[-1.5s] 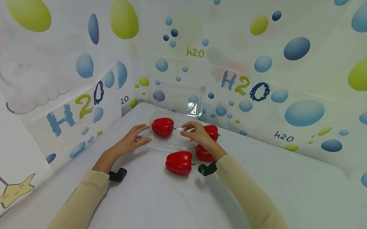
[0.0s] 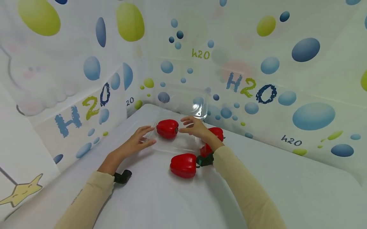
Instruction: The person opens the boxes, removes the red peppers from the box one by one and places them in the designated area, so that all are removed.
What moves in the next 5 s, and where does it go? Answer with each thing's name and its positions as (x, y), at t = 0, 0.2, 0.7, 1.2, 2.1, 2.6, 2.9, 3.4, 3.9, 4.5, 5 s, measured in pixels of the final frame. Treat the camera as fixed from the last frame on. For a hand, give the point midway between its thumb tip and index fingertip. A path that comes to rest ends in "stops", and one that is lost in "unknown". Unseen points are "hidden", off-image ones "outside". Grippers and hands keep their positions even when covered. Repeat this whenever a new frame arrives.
red bell pepper: (167, 129) (167, 129) (167, 129) (167, 129) (170, 131) (170, 131) (171, 132) (172, 132) (173, 135) stops
right hand: (176, 126) (175, 125) (173, 125) (168, 127) (172, 129) (170, 129) (172, 130) (169, 130) (168, 133) stops

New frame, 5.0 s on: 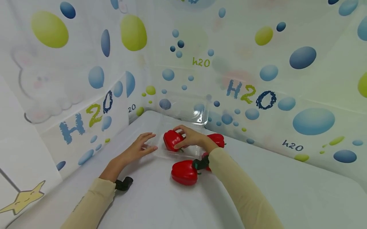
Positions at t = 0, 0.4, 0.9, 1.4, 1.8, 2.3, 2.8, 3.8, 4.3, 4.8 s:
red bell pepper: (174, 141) (175, 139) (179, 141) (183, 140) (185, 140) (186, 140) (189, 140) (195, 141) (198, 142) (200, 145)
right hand: (170, 139) (172, 138) (176, 139) (180, 138) (182, 137) (184, 137) (187, 137) (195, 139) (198, 140) (201, 142)

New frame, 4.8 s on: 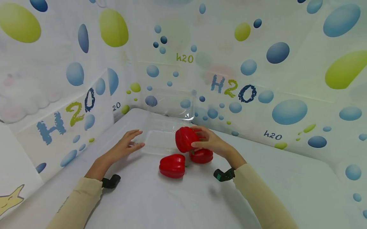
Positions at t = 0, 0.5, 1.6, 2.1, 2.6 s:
red bell pepper: (186, 139) (189, 144) (199, 164) (205, 170) hidden
right hand: (187, 137) (190, 141) (199, 160) (204, 166) unknown

